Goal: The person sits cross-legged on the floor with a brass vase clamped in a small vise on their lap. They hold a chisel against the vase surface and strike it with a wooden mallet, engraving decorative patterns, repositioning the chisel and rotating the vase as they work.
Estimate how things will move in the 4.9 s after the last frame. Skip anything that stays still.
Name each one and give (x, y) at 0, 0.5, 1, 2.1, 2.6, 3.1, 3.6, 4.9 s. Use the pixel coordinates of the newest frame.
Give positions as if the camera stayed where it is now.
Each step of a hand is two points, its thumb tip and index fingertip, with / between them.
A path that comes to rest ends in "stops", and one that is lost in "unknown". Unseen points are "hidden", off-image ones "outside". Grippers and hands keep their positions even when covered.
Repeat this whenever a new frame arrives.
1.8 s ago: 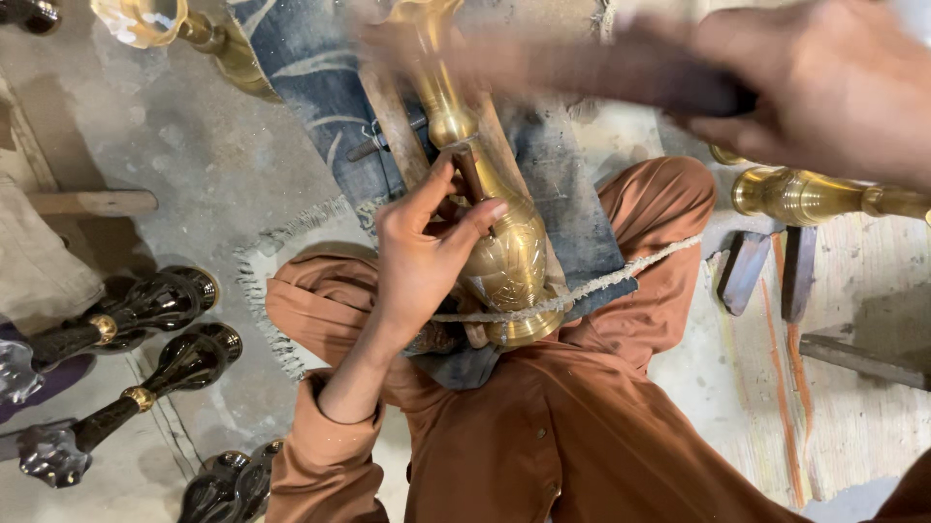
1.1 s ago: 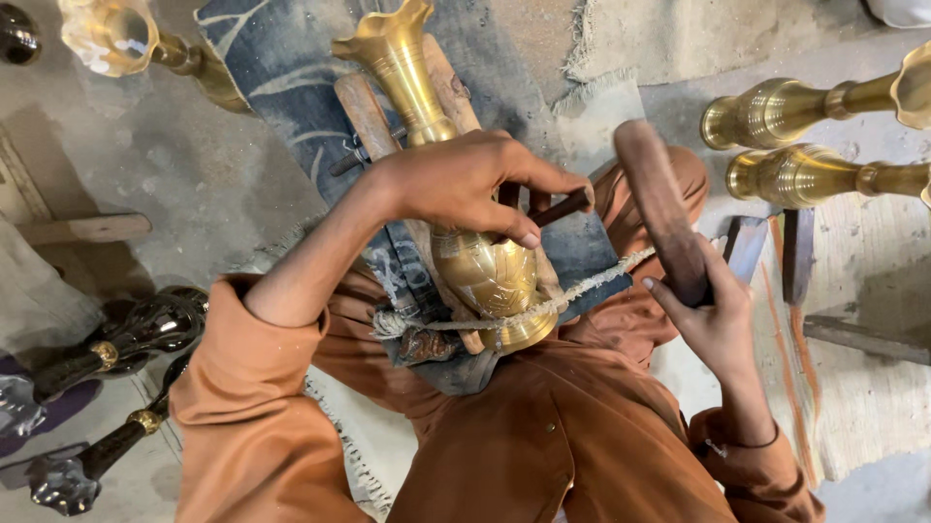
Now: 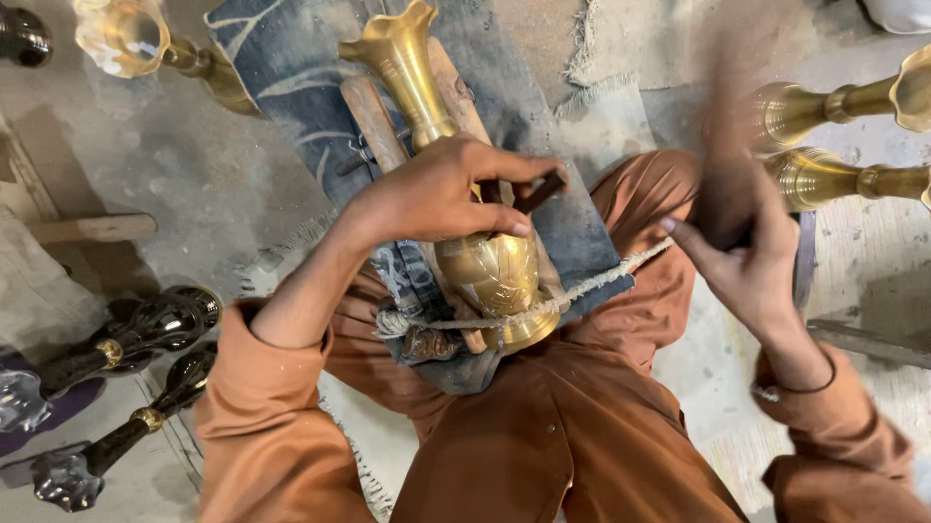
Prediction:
long wooden mallet stick: (730, 138) (645, 127) (592, 91) (683, 162) (820, 238) (634, 281) (649, 289) (552, 90)
small dark metal chisel: (538, 193) (504, 174) (471, 176) (537, 199) (556, 247) (544, 259) (545, 245) (458, 191)
left hand: (527, 233)/(557, 166) (510, 212)/(498, 140) (499, 196)/(468, 139) (527, 235)/(544, 174) (529, 269)/(590, 237) (516, 263)/(581, 255) (515, 246)/(581, 231) (491, 208)/(467, 197)
right hand: (673, 222)/(728, 170) (682, 172)/(694, 94) (700, 128)/(694, 33) (652, 218)/(706, 153) (658, 262)/(700, 251) (661, 273)/(725, 245) (659, 264)/(704, 247) (671, 137)/(613, 25)

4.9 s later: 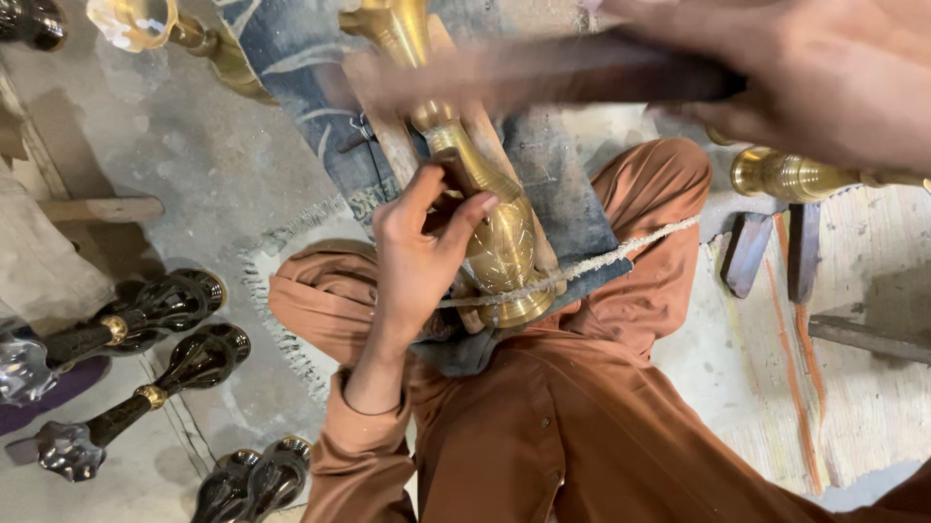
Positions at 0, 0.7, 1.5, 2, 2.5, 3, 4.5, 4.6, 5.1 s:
long wooden mallet stick: (553, 76) (686, 113) (672, 145) (704, 143) (633, 141) (636, 101) (573, 28) (504, 107) (439, 126)
small dark metal chisel: (458, 176) (511, 178) (518, 182) (516, 200) (497, 163) (492, 165) (457, 186) (454, 195) (438, 213)
left hand: (491, 193)/(467, 182) (522, 212)/(516, 170) (523, 215)/(526, 176) (520, 220)/(524, 191) (517, 200)/(516, 162) (504, 194)/(510, 139) (488, 195)/(463, 171) (486, 200)/(462, 180) (474, 209)/(449, 200)
right hand: (672, 124)/(614, 9) (689, 184)/(698, 92) (669, 193)/(694, 104) (687, 193)/(727, 116) (702, 190)/(713, 107) (729, 149)/(730, 55) (657, 75)/(587, 4) (638, 86)/(564, 12) (599, 90)/(494, 35)

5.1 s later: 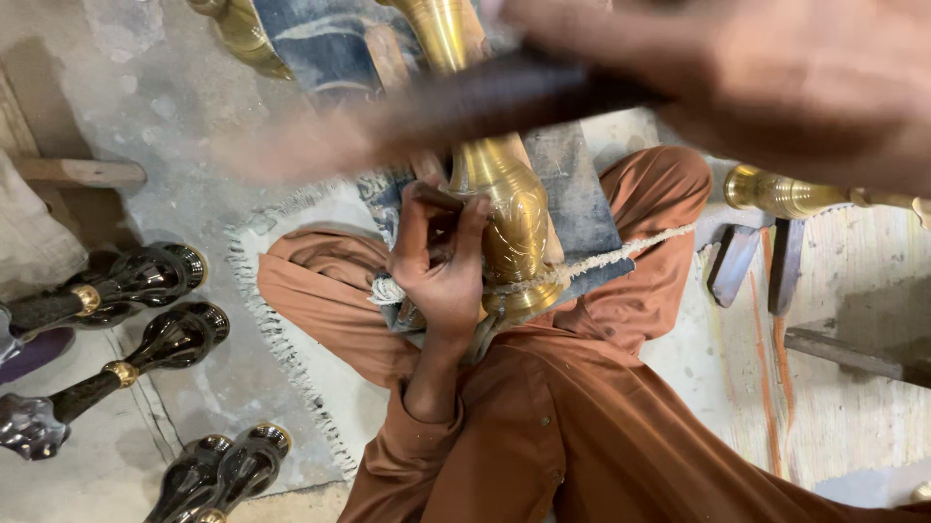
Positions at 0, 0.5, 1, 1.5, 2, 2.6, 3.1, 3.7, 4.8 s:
long wooden mallet stick: (458, 109) (451, 104) (506, 144) (624, 125) (680, 168) (774, 125) (620, 179) (556, 170) (540, 160)
small dark metal chisel: (442, 200) (458, 202) (455, 208) (444, 190) (538, 193) (539, 198) (525, 201) hidden (444, 220)
left hand: (479, 200)/(454, 189) (488, 204)/(466, 192) (483, 204)/(461, 204) (473, 207)/(441, 152) (530, 220)/(564, 165) (532, 221)/(555, 183) (524, 217)/(538, 186) (500, 213)/(491, 189) (477, 211)/(449, 204)
right hand: (621, 87)/(526, 19) (653, 98)/(554, 33) (652, 121)/(557, 55) (759, 186)/(752, 71) (733, 225)/(777, 168) (688, 221)/(735, 165) (697, 205)/(748, 135) (684, 180)/(681, 86) (741, 121)/(627, 90)

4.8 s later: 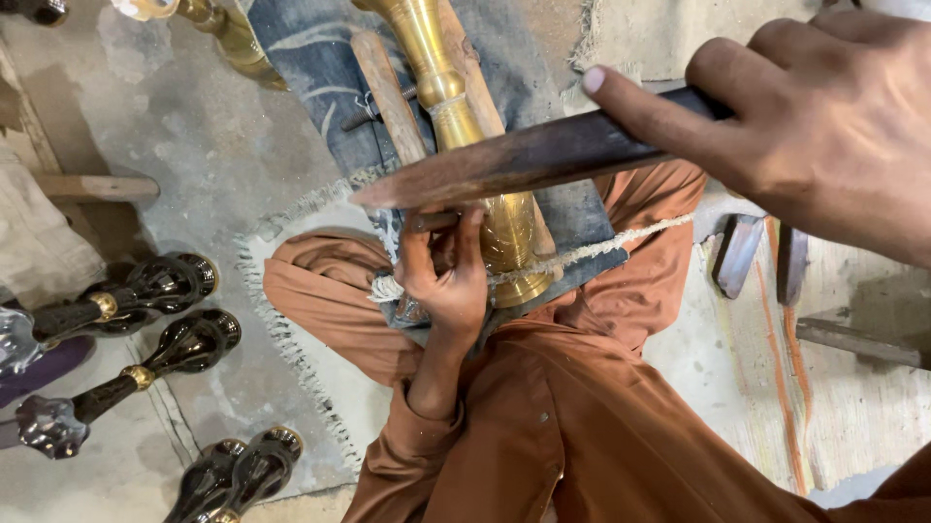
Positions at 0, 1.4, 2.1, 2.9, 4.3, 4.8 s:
long wooden mallet stick: (531, 155) (506, 129) (652, 84) (699, 146) (410, 100) (514, 155)
small dark metal chisel: (442, 219) (459, 203) (470, 175) (521, 189) (462, 210) (455, 206)
left hand: (474, 210)/(446, 203) (491, 205)/(472, 201) (501, 200)/(485, 155) (520, 213)/(533, 178) (486, 211)/(463, 198) (482, 208)/(454, 189)
right hand: (728, 106)/(612, 82) (668, 128)/(617, 45) (731, 157)/(762, 80) (665, 195)/(719, 98) (623, 146)/(526, 75) (681, 128)/(591, 78)

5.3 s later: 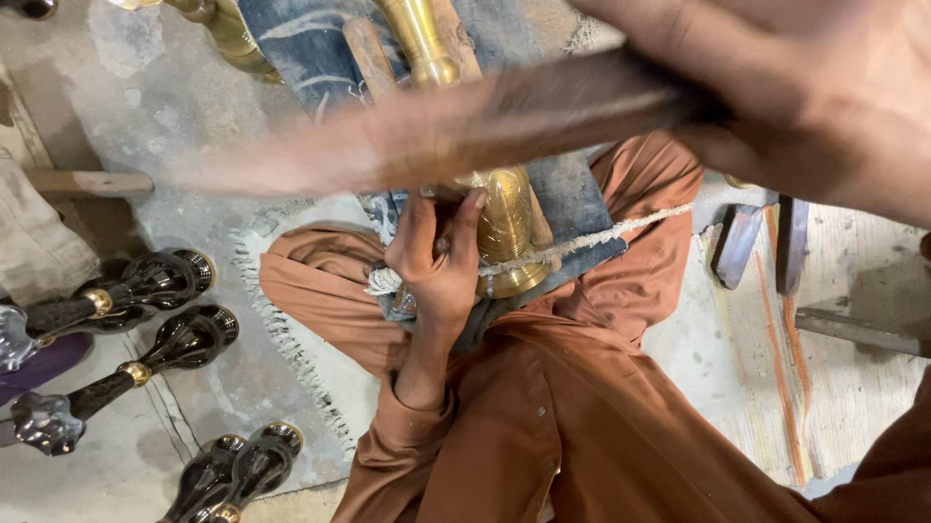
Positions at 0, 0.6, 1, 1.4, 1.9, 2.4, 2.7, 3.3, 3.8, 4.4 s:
long wooden mallet stick: (458, 128) (528, 137) (528, 136) (570, 150) (682, 115) (633, 113) (659, 131) (578, 139) (587, 153) (692, 214)
small dark metal chisel: (451, 193) (454, 194) (457, 194) (497, 191) (501, 184) (418, 146) (357, 142) (387, 128) (417, 139) (572, 206)
left hand: (475, 195)/(442, 171) (485, 192)/(462, 177) (485, 196)/(456, 178) (504, 202)/(495, 173) (506, 201)/(494, 180) (447, 164)/(429, 136) (376, 142)/(354, 117) (397, 122)/(391, 114) (442, 153)/(426, 121) (551, 238)/(614, 197)
right hand: (659, 96)/(619, 19) (681, 117)/(611, 46) (671, 129)/(610, 44) (683, 166)/(675, 72) (677, 165)/(694, 65) (675, 187)/(701, 100) (609, 248)/(625, 188) (567, 256)/(562, 190) (572, 258)/(571, 195) (616, 292)/(662, 246)

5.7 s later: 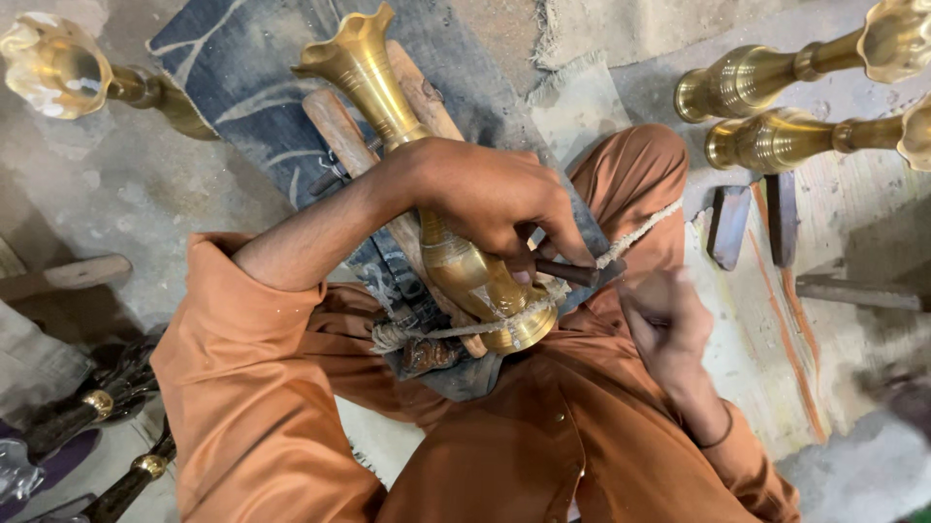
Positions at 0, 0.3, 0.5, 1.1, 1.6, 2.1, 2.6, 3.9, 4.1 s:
long wooden mallet stick: (655, 298) (744, 284) (811, 279) (631, 252) (751, 228) (625, 223) (757, 123) (733, 145) (722, 150)
small dark metal chisel: (560, 270) (557, 256) (558, 252) (553, 247) (542, 239) (535, 226) (532, 211) stops
left hand: (519, 287)/(581, 278) (525, 280)/(595, 263) (527, 277)/(597, 260) (523, 270)/(581, 248) (516, 262)/(568, 233) (515, 258)/(562, 219) (515, 247)/(548, 204) (522, 242)/(546, 195) (520, 239)/(546, 185)
right hand: (629, 302)/(676, 284) (653, 292)/(702, 278) (682, 281)/(751, 264) (636, 281)/(684, 262) (631, 277)/(656, 260) (642, 254)/(710, 201) (649, 236)/(715, 165) (658, 221)/(717, 168) (654, 216)/(717, 159)

